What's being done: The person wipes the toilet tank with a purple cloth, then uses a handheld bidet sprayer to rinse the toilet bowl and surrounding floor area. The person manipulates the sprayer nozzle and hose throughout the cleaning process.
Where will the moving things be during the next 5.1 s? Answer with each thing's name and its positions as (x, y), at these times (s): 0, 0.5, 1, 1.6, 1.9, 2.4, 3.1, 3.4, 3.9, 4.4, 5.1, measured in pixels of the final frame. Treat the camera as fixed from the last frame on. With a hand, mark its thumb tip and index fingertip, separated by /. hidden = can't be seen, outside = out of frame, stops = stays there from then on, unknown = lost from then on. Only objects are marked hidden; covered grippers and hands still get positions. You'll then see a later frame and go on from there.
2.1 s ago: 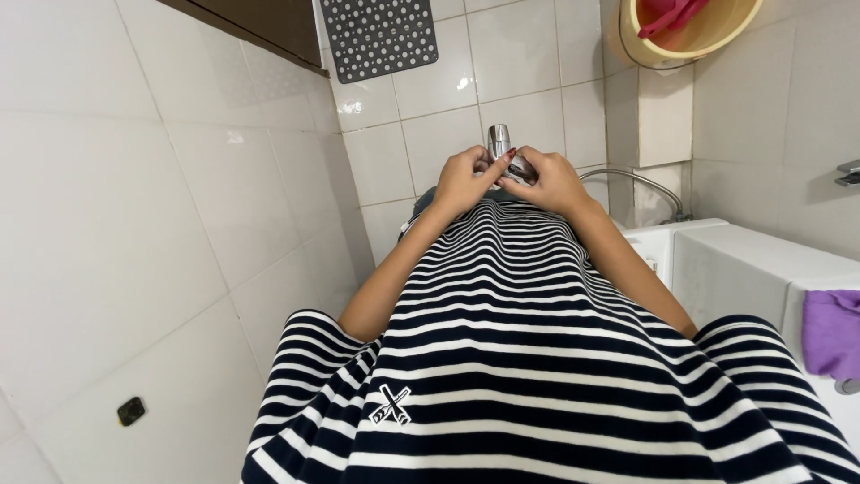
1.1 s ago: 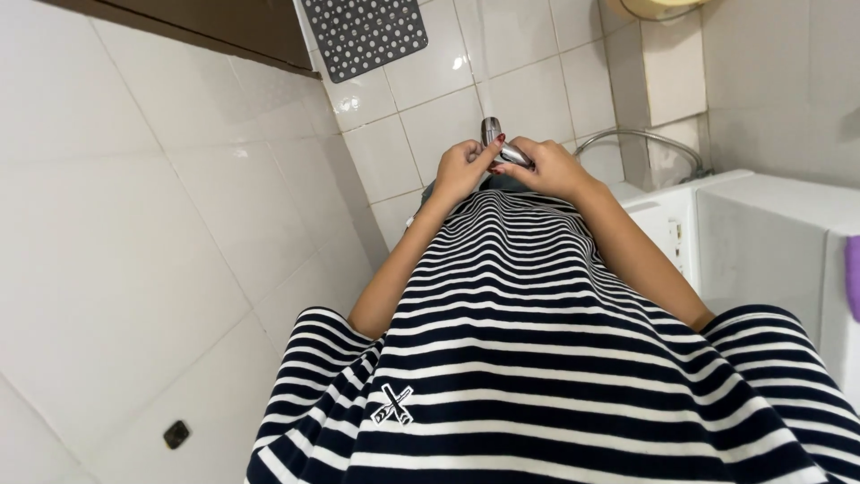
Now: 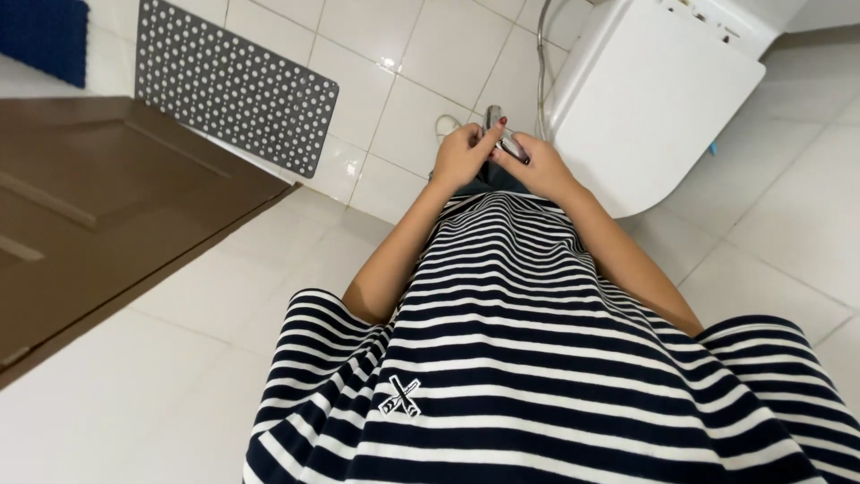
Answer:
chrome bidet sprayer: (504, 136) (543, 188) (537, 208) (473, 205) (457, 212) (496, 217) (511, 225) (484, 221) (438, 224) (473, 231) (452, 219)
flexible metal hose: (542, 60) (570, 130) (568, 156) (545, 155) (525, 158) (547, 166) (546, 168) (537, 172) (508, 171) (523, 171) (507, 147)
left hand: (499, 128)/(484, 154) (537, 178)/(529, 203) (530, 198)/(525, 218) (463, 197)/(464, 215) (449, 207)/(451, 223) (487, 210)/(482, 223) (506, 214)/(497, 234) (477, 212)/(474, 233) (428, 217)/(438, 235) (462, 222)/(472, 243) (440, 215)/(455, 231)
right hand: (494, 157)/(510, 163) (535, 204)/(544, 208) (533, 224)/(545, 222) (468, 233)/(487, 223) (454, 238)/(471, 224) (486, 242)/(503, 231) (501, 242)/(519, 239) (479, 240)/(493, 232) (436, 247)/(451, 233) (470, 258)/(487, 236) (451, 239)/(466, 218)

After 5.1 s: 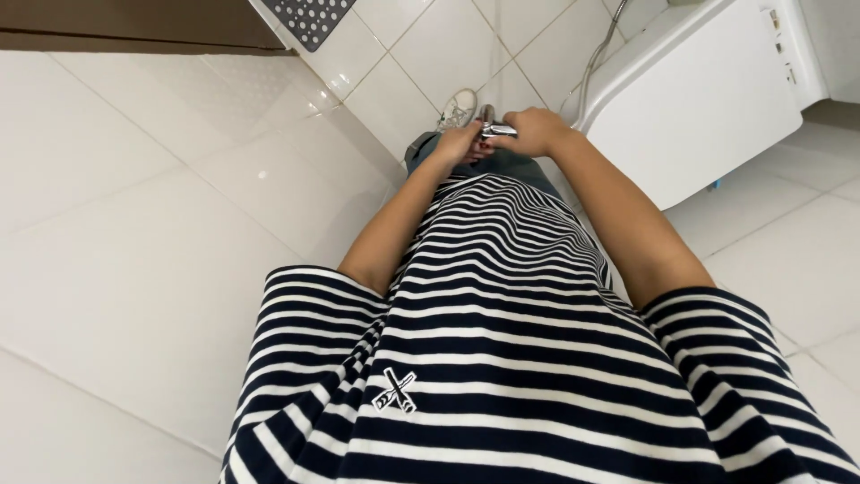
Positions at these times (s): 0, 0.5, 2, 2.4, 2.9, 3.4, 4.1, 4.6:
chrome bidet sprayer: (493, 126) (459, 110) (656, 159) (689, 262) (662, 337) (633, 340) (612, 332) (612, 330)
flexible metal hose: (591, 65) (577, 50) (718, 80) (648, 172) (603, 206) (597, 232) (583, 234) (575, 226)
left hand: (478, 120)/(485, 145) (443, 106)/(455, 131) (587, 153)/(635, 128) (564, 216)/(588, 218) (563, 243)/(586, 254) (565, 262)/(584, 271) (551, 260)/(568, 270) (545, 252)/(565, 263)
right hand: (491, 143)/(509, 131) (456, 130)/(474, 114) (622, 180)/(621, 172) (654, 269)/(646, 255) (668, 356)/(650, 325) (639, 356)/(627, 329) (615, 348)/(605, 321) (613, 344)/(605, 316)

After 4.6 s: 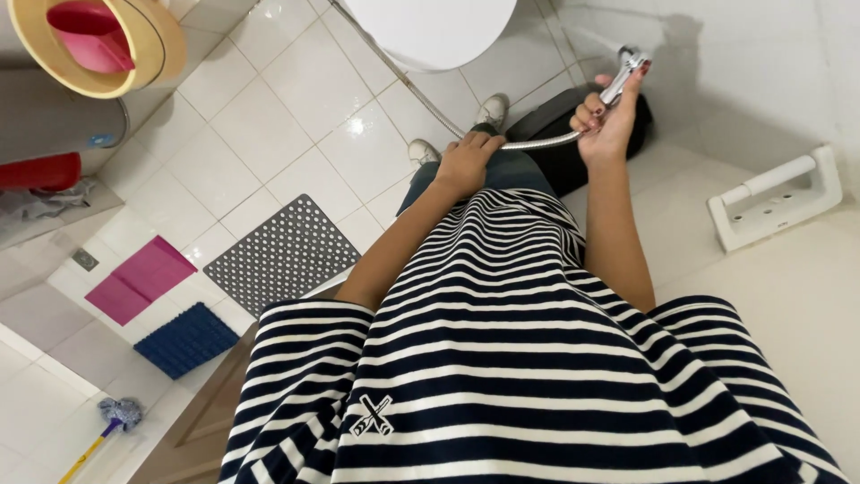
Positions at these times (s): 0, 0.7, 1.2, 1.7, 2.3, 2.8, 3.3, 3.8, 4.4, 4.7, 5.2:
chrome bidet sprayer: (623, 75) (615, 84) (619, 70) (611, 63) (599, 53) (564, 66) (593, 66) (563, 86) (443, 117) (353, 140) (262, 122)
flexible metal hose: (454, 129) (451, 135) (450, 131) (448, 125) (446, 122) (435, 130) (431, 127) (382, 104) (351, 104) (305, 130) (257, 96)
left hand: (477, 166)/(501, 140) (475, 169)/(496, 145) (475, 163)/(495, 140) (474, 159)/(493, 134) (473, 157)/(490, 132) (463, 158)/(473, 144) (471, 147)/(469, 142) (431, 146)/(421, 137) (341, 110)/(353, 96) (288, 135)/(307, 123) (253, 111)/(285, 124)
right hand: (646, 76)/(601, 83) (645, 73)/(598, 90) (647, 63)/(598, 79) (640, 53)/(592, 72) (627, 47)/(581, 67) (592, 53)/(551, 77) (621, 52)/(576, 76) (581, 85)/(540, 89) (437, 115)/(420, 117) (340, 133)/(334, 140) (243, 113)/(250, 119)

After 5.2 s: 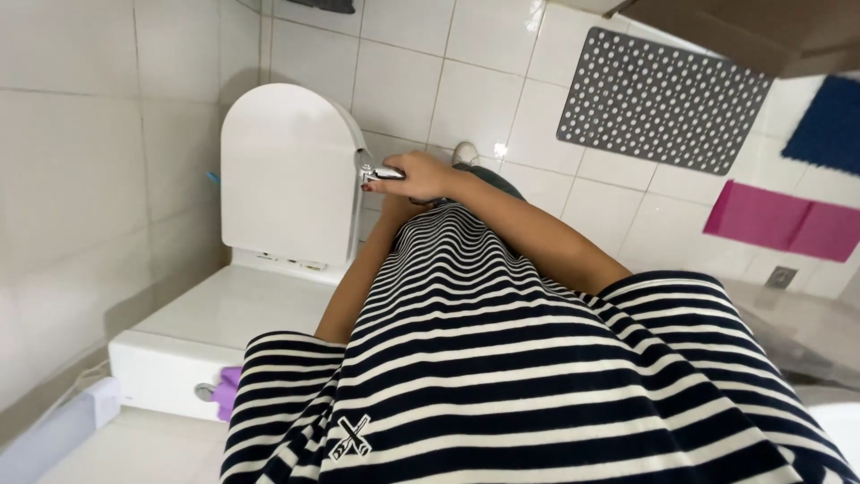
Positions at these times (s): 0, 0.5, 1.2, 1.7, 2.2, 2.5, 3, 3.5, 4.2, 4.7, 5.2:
chrome bidet sprayer: (378, 172) (328, 166) (364, 148) (409, 156) (461, 160) (486, 165) (517, 167) (538, 167) (548, 198) (545, 215) (538, 222)
flexible metal hose: (421, 202) (387, 215) (391, 209) (410, 215) (433, 220) (442, 223) (453, 223) (459, 219) (454, 230) (450, 233) (449, 242)
left hand: (435, 197)/(426, 171) (394, 220)/(391, 214) (395, 217)/(392, 201) (408, 224)/(407, 206) (427, 230)/(427, 215) (434, 232)/(436, 215) (441, 230)/(446, 217) (442, 225)/(449, 216) (436, 232)/(444, 224) (432, 235)/(436, 224) (428, 239)/(436, 230)
right hand: (373, 186)/(393, 184) (319, 182)/(332, 181) (356, 159)/(365, 163) (397, 167)/(405, 176) (449, 169)/(455, 187) (474, 172)/(476, 188) (503, 172)/(501, 189) (522, 169)/(516, 182) (540, 193)/(525, 204) (550, 206)/(523, 215) (535, 211)/(517, 226)

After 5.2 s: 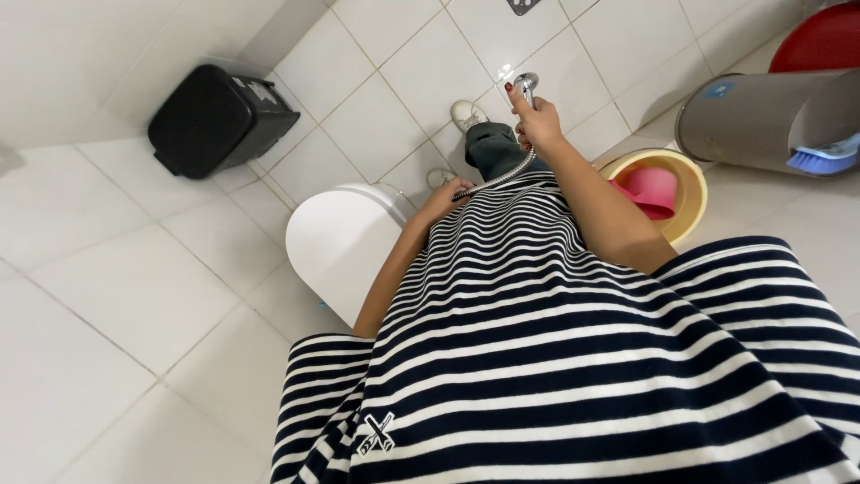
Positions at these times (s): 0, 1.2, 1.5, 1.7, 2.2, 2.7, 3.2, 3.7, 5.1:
chrome bidet sprayer: (525, 90) (516, 63) (530, 51) (543, 42) (550, 28) (538, 16) (527, 5) outside outside
flexible metal hose: (489, 184) (497, 165) (502, 158) (508, 154) (512, 146) (505, 142) (502, 135) (505, 117) (515, 117)
left hand: (470, 198)/(470, 186) (481, 179)/(484, 167) (489, 170)/(493, 161) (495, 166)/(498, 156) (497, 161)/(502, 149) (495, 154)/(500, 143) (491, 148)/(497, 137) (494, 130)/(496, 116) (505, 130)/(508, 118)
right hand: (510, 85)/(515, 113) (493, 82)/(519, 89) (506, 68)/(532, 77) (518, 60)/(545, 69) (523, 47)/(549, 60) (508, 38)/(540, 53) (499, 29)/(532, 40) (509, 9)/(540, 5) outside

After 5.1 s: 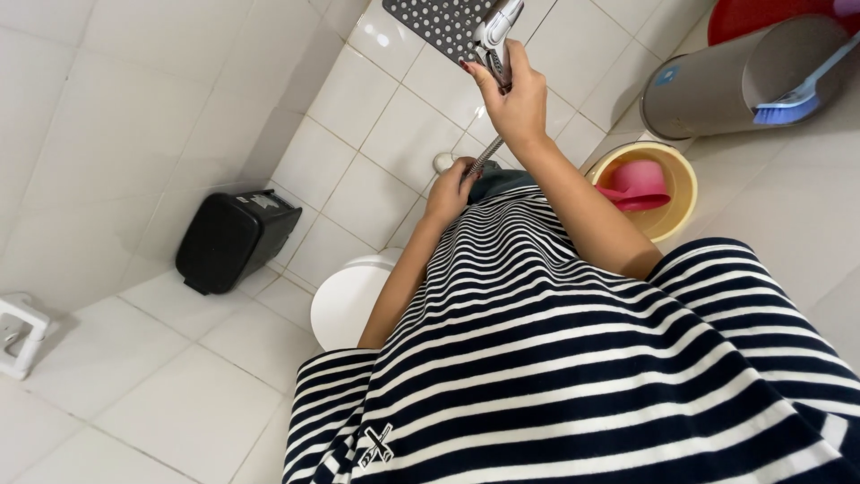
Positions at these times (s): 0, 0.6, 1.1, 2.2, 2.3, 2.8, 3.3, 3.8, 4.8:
chrome bidet sprayer: (494, 40) (508, 37) (501, 40) (491, 44) (493, 45) (495, 43) (484, 50) (486, 52) (473, 72)
flexible metal hose: (480, 160) (482, 160) (477, 162) (473, 164) (475, 163) (479, 163) (472, 166) (471, 169) (464, 181)
left hand: (475, 174)/(474, 162) (472, 177)/(471, 165) (468, 179)/(467, 168) (464, 182)/(463, 169) (465, 180)/(464, 169) (471, 182)/(469, 170) (464, 182)/(464, 170) (464, 184)/(462, 172) (461, 191)/(459, 180)
right hand: (469, 65)/(497, 51) (481, 58)/(501, 55) (478, 58)/(492, 60) (466, 64)/(486, 66) (469, 63)/(489, 65) (471, 63)/(491, 60) (461, 72)/(480, 74) (464, 72)/(481, 72) (452, 94)/(473, 99)

